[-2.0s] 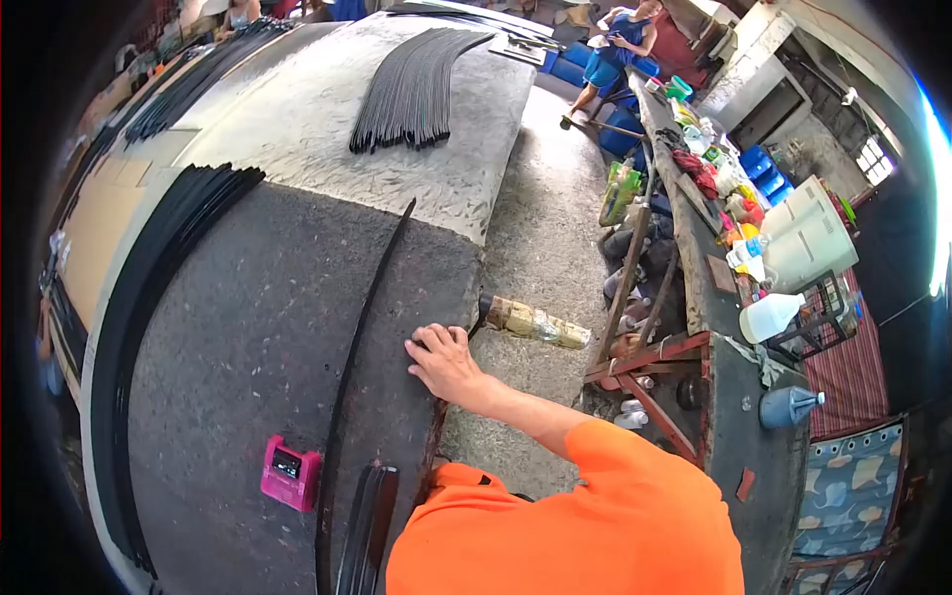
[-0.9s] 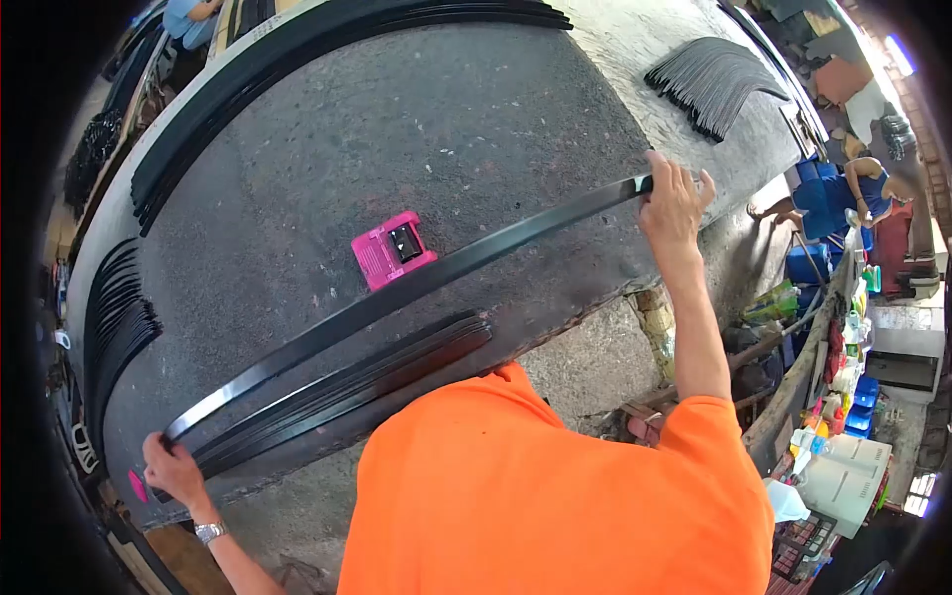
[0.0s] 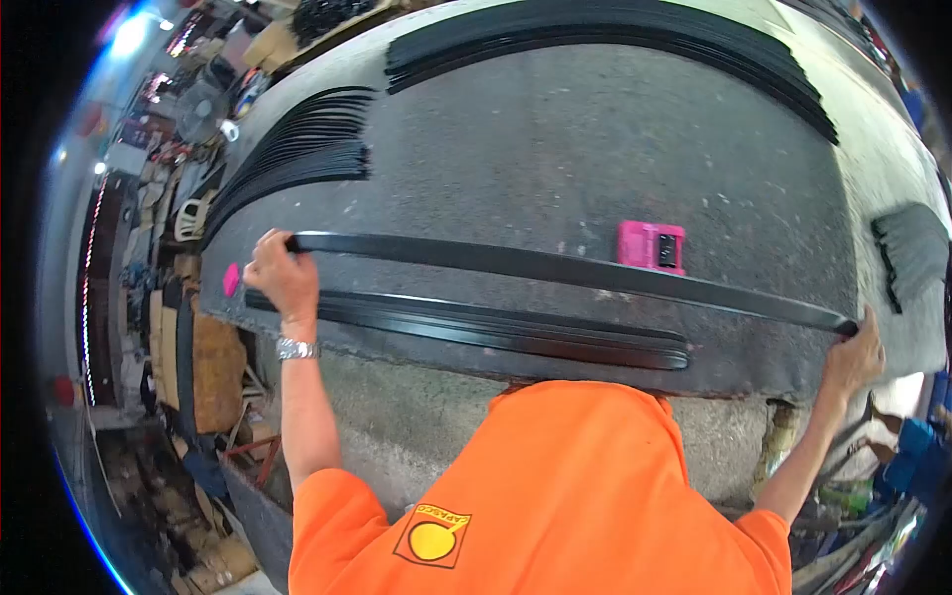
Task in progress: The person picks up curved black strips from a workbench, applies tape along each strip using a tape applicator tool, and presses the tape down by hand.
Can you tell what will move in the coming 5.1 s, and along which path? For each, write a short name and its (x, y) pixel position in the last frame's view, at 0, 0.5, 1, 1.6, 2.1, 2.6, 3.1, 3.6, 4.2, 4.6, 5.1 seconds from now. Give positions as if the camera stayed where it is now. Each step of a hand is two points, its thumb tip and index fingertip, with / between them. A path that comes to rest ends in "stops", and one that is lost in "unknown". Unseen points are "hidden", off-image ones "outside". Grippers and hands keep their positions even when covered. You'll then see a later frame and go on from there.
long black strip: (573, 271) (569, 249) (648, 174) (672, 41) (662, 24) (544, 49) stops
long black strip: hidden hidden hidden hidden hidden hidden hidden hidden hidden (447, 327) (420, 319)
left hand: (294, 248)/(288, 233) (311, 225)/(309, 211) (388, 191)/(388, 184) (452, 88)/(451, 80) (476, 68)/(475, 53) (515, 116)/(504, 100) (505, 169)/(489, 149) (554, 322)/(556, 299) (566, 363)/(564, 336) (569, 354)/(564, 346) (496, 348)/(492, 337)
right hand: (851, 336)/(867, 305) (857, 327)/(871, 296) (845, 246)/(840, 213) (805, 134)/(802, 112) (795, 112)/(797, 89) (781, 129)/(792, 122) (770, 226)/(783, 210) (683, 351)/(693, 330) (671, 369)/(680, 339) (631, 370)/(635, 344) (631, 368)/(632, 345)

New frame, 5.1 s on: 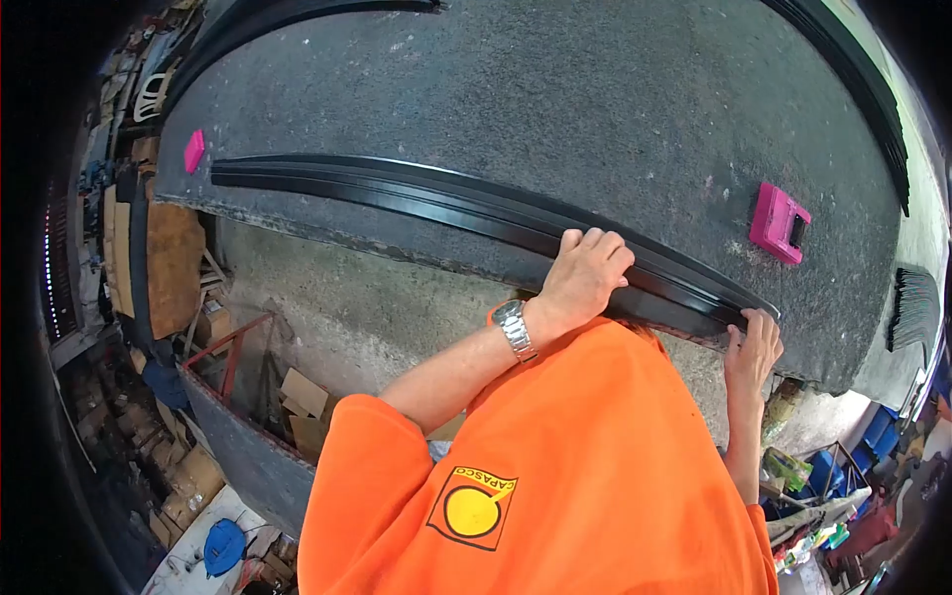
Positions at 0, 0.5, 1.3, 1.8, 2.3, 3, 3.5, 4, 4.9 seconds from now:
long black strip: outside outside outside outside outside (764, 2) stops
long black strip: (498, 213) (462, 205) (618, 247) (523, 231) (530, 269) (546, 261) (554, 238) (546, 231) hidden
left hand: (624, 281)/(627, 268) (556, 270)/(562, 253) (336, 158)/(328, 163) (443, 27)/outside outside (531, 19)/outside (562, 207)/(552, 170) (554, 260)/(558, 223) unknown
right hand: (735, 330)/(748, 310) (738, 335)/(744, 326) (793, 366)/(796, 365) (791, 360)/(804, 338) (779, 363)/(799, 341) (784, 355)/(799, 339) (783, 361)/(798, 341) (800, 352)/(807, 341) (844, 261)/(847, 246)

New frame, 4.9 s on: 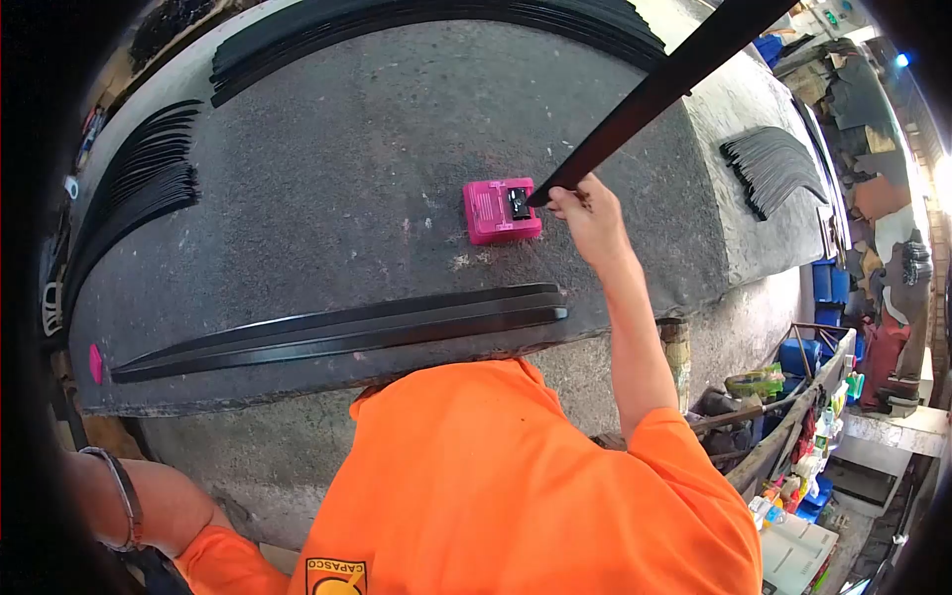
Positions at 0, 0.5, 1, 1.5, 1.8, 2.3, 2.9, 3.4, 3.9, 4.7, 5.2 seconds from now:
long black strip: (736, 22) (676, 40) (664, 32) (548, 19) (438, 210) (361, 308) (400, 311) (371, 282) (327, 285) (371, 265) (510, 230)
right hand: (554, 192)/(553, 176) (556, 187)/(552, 177) (551, 184)/(548, 172) (563, 198)/(564, 190) (655, 253)/(655, 245) (572, 317)/(565, 307) (568, 318)/(561, 309) (498, 273)/(496, 267) (468, 249)/(464, 241) (483, 238)/(482, 235) (640, 246)/(636, 241)

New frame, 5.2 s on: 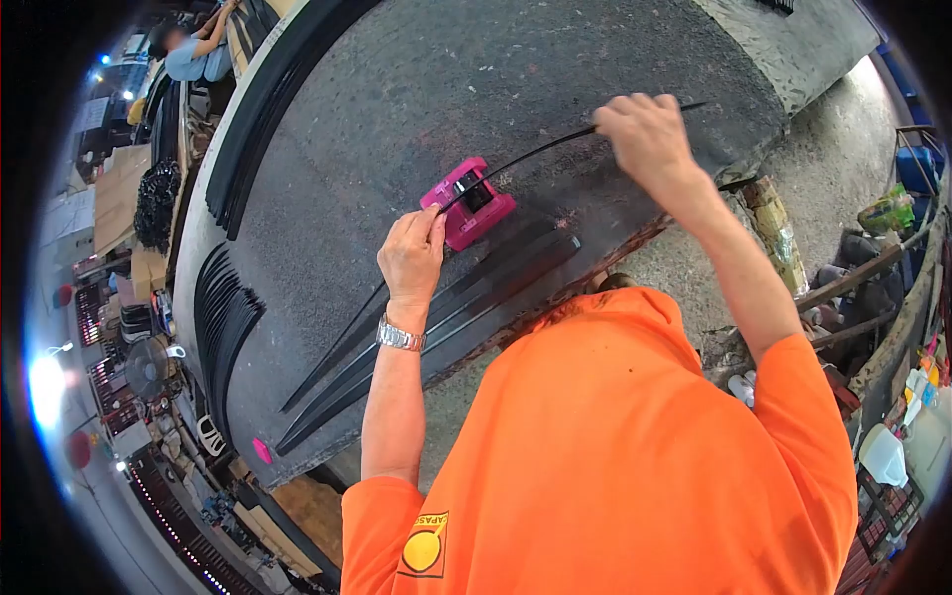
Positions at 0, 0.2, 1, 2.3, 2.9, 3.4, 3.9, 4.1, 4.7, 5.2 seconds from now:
long black strip: (443, 210) (505, 168) (701, 159) (761, 65) (749, 167) (709, 44) outside (573, 30) (277, 344) (314, 333)
left hand: (442, 219)/(436, 209) (444, 216)/(437, 208) (458, 200)/(443, 201) (469, 140)/(458, 138) (445, 170)/(440, 171) unknown
right hand: (612, 126)/(603, 124) (702, 111)/(700, 109) (896, 215)/(900, 213) unknown

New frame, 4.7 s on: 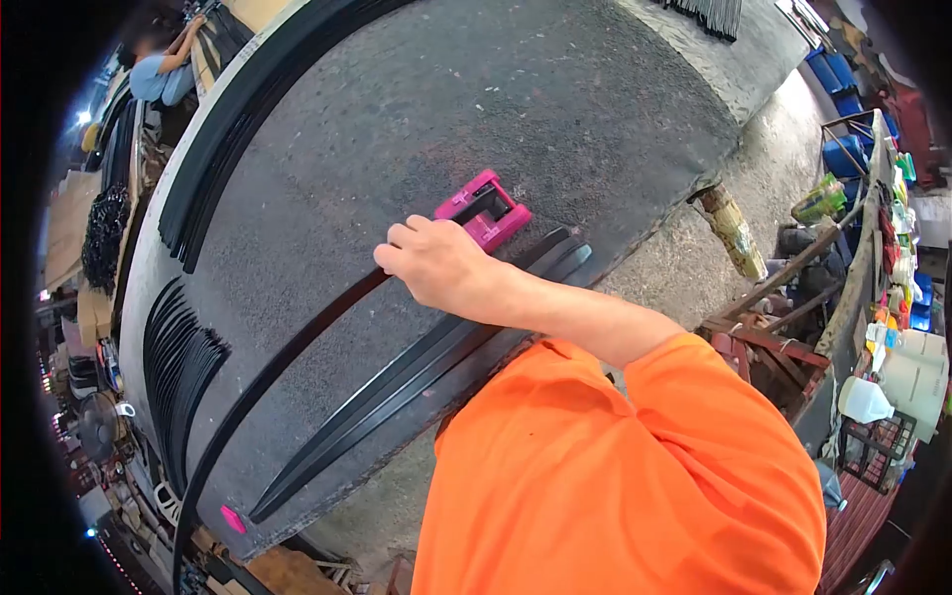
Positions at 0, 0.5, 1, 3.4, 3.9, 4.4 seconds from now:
long black strip: (260, 384) (302, 370) (280, 388) hidden (706, 179) (683, 184)
left hand: (206, 561)/(206, 562) (221, 531)/(221, 532) (226, 538)/(228, 542) unknown
right hand: (402, 268)/(398, 264) (458, 231)/(450, 224) (416, 265)/(409, 262) unknown

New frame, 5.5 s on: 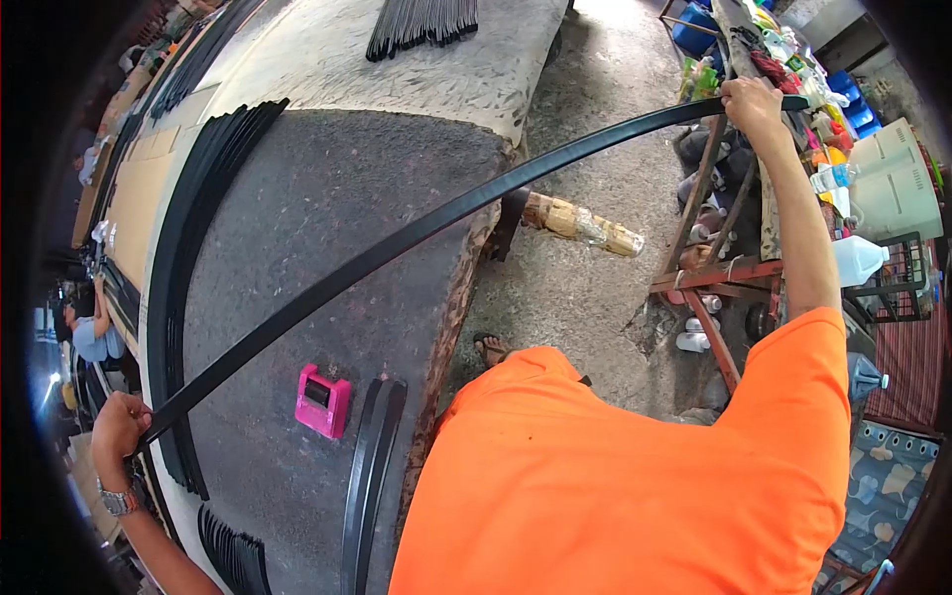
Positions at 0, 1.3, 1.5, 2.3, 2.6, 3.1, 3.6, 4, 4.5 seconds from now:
long black strip: (439, 219) (325, 248) (295, 304) (295, 327) (288, 319) (303, 299) (317, 288) stops
left hand: (143, 422)/(141, 418) (165, 513)/(171, 515) (177, 547)/(183, 547) (333, 565)/(335, 566) (278, 473)/(256, 475) (279, 356)/(262, 337) (292, 354)/(258, 337) stops
right hand: (731, 102)/(725, 95) (615, 40)/(617, 35) (507, 30)/(504, 23) (429, 210)/(421, 192) (431, 231)/(417, 206) (427, 231)/(413, 204) (418, 222)/(410, 177) (414, 208)/(409, 159) (395, 225)/(382, 183)

